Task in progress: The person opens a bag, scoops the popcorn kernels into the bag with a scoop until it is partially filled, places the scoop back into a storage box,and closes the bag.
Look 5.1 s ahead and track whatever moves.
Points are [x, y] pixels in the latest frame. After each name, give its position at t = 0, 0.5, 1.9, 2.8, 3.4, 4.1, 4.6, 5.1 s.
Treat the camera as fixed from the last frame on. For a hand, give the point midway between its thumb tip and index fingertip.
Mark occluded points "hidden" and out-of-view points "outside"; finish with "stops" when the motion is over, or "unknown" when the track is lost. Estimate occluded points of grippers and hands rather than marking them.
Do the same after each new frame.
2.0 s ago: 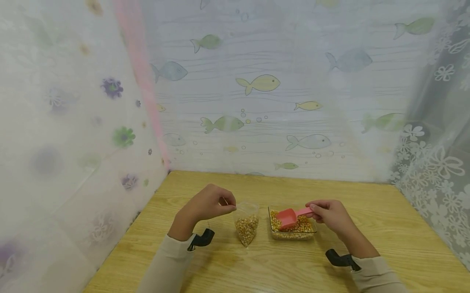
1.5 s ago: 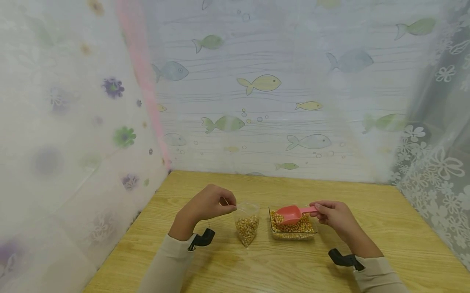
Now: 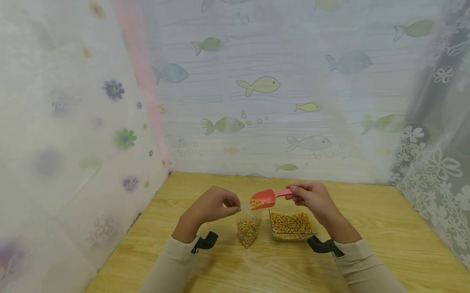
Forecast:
pink plastic scoop: [269, 197] [264, 201] [288, 200] [305, 224] [332, 232] stops
left hand: [238, 210] [238, 210] [239, 210] [241, 213] [244, 217] [250, 209] [251, 208] [241, 208]
right hand: [287, 187] [280, 188] [306, 191] [316, 213] [268, 229] [256, 224] [256, 223] [266, 218]

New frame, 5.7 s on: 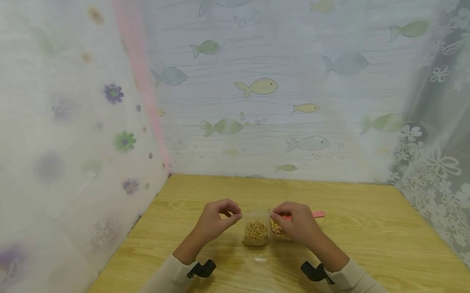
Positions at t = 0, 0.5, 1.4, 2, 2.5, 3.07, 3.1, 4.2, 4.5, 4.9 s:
right hand: [267, 216] [249, 216] [245, 217] [245, 218] [248, 217] [249, 217] [250, 217] [262, 217] [267, 216] [270, 212]

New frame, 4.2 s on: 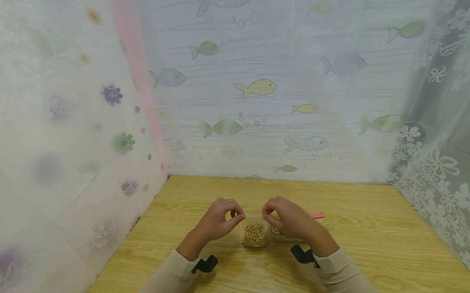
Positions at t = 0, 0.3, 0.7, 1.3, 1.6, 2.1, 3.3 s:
clear zip bag of popcorn kernels: [256, 231] [255, 230] [255, 229] [258, 221] [258, 221] [256, 220] hidden
left hand: [242, 218] [242, 217] [241, 214] [243, 210] [244, 210] [240, 207] unknown
right hand: [262, 218] [267, 217] [269, 213] [272, 209] [272, 210] [269, 207] unknown

